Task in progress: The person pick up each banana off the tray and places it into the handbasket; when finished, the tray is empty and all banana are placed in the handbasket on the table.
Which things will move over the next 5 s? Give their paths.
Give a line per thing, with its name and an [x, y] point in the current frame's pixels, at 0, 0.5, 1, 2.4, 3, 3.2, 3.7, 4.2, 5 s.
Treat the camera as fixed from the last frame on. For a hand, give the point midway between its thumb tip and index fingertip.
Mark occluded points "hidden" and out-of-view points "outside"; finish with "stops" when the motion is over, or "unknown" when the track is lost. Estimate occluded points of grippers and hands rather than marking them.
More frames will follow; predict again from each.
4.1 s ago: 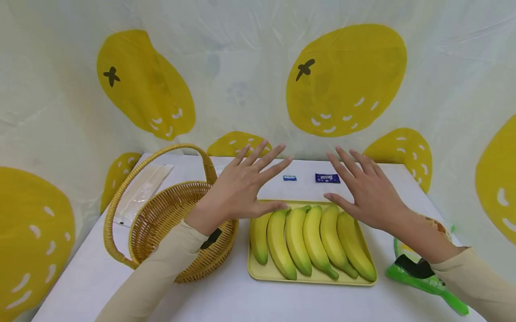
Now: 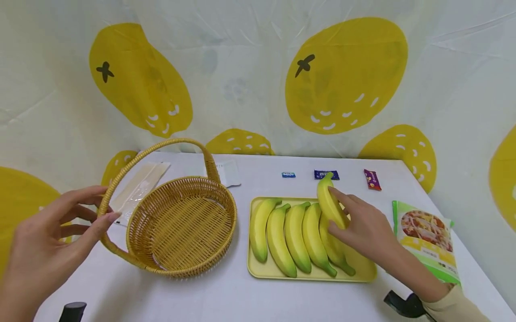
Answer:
yellow banana: [333, 207] [304, 197] [271, 194] [188, 217] [166, 240] [162, 243] [163, 256] [171, 256] [171, 256]
right hand: [336, 206] [309, 197] [276, 195] [193, 218] [169, 243] [165, 248] [166, 254] [193, 225] [270, 205]

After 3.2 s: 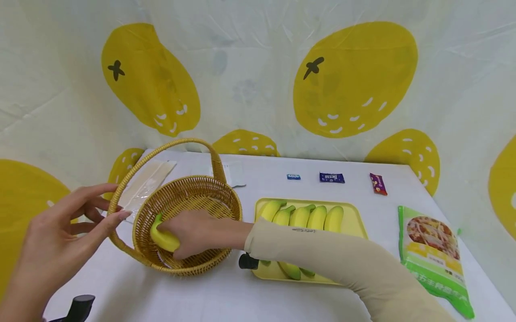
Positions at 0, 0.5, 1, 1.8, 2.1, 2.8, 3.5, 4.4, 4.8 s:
yellow banana: [168, 241] [168, 253] [176, 254] stops
yellow banana: [332, 224] [332, 224] [332, 224] [332, 224] [332, 224] [332, 224] [341, 237] stops
right hand: [170, 246] [171, 252] [198, 223] [275, 206] [292, 209] [325, 216] [335, 226] [344, 231] [344, 230]

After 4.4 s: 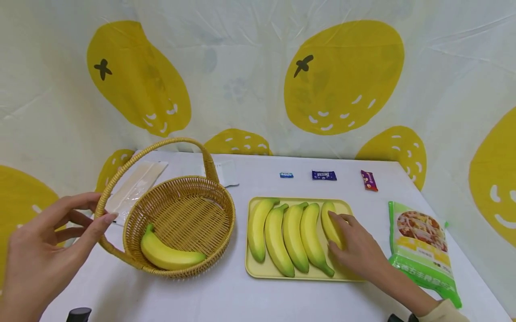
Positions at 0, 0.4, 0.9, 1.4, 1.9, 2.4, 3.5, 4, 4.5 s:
yellow banana: [332, 233] [331, 232] [331, 223] [326, 209] [313, 202] [296, 195] [253, 190] [225, 201] [202, 209]
right hand: [336, 227] [336, 227] [337, 221] [333, 211] [318, 204] [302, 197] [258, 192] [233, 203] [209, 212]

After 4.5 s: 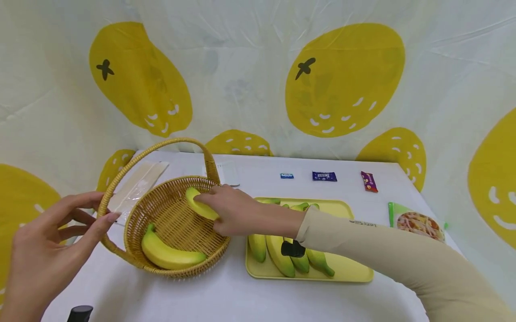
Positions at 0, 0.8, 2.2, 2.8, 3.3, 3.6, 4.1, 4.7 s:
yellow banana: [204, 208] [184, 226] [187, 241] stops
yellow banana: [316, 257] [316, 257] [316, 257] [316, 257] [316, 257] [316, 257] [316, 233] [324, 228]
right hand: [210, 212] [187, 228] [227, 226] [282, 217] [303, 222] [306, 227] [315, 229] [325, 226]

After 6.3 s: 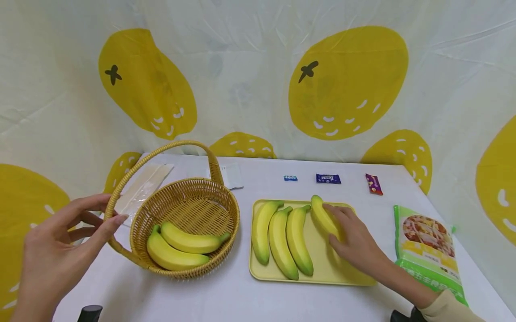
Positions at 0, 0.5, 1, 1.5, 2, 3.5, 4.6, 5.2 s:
yellow banana: [327, 222] [324, 208] [314, 204] [301, 197] [276, 194] [201, 210] [176, 221] [186, 223]
right hand: [333, 221] [330, 211] [319, 205] [307, 197] [283, 193] [210, 211] [177, 222] [185, 224]

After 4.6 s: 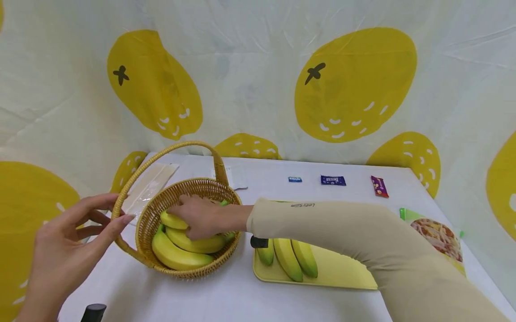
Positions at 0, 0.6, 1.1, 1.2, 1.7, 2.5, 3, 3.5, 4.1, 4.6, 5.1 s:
yellow banana: [181, 221] [191, 223] [194, 223] [194, 223] [200, 225] stops
yellow banana: [303, 253] [303, 253] [303, 253] [303, 253] [303, 253] [303, 253] [303, 253] [299, 241] [306, 234] [308, 228] [311, 226]
right hand: [182, 222] [190, 224] [191, 221] [191, 223] [200, 225] [266, 214] [290, 221] [300, 233] [313, 234] [316, 228] [319, 225]

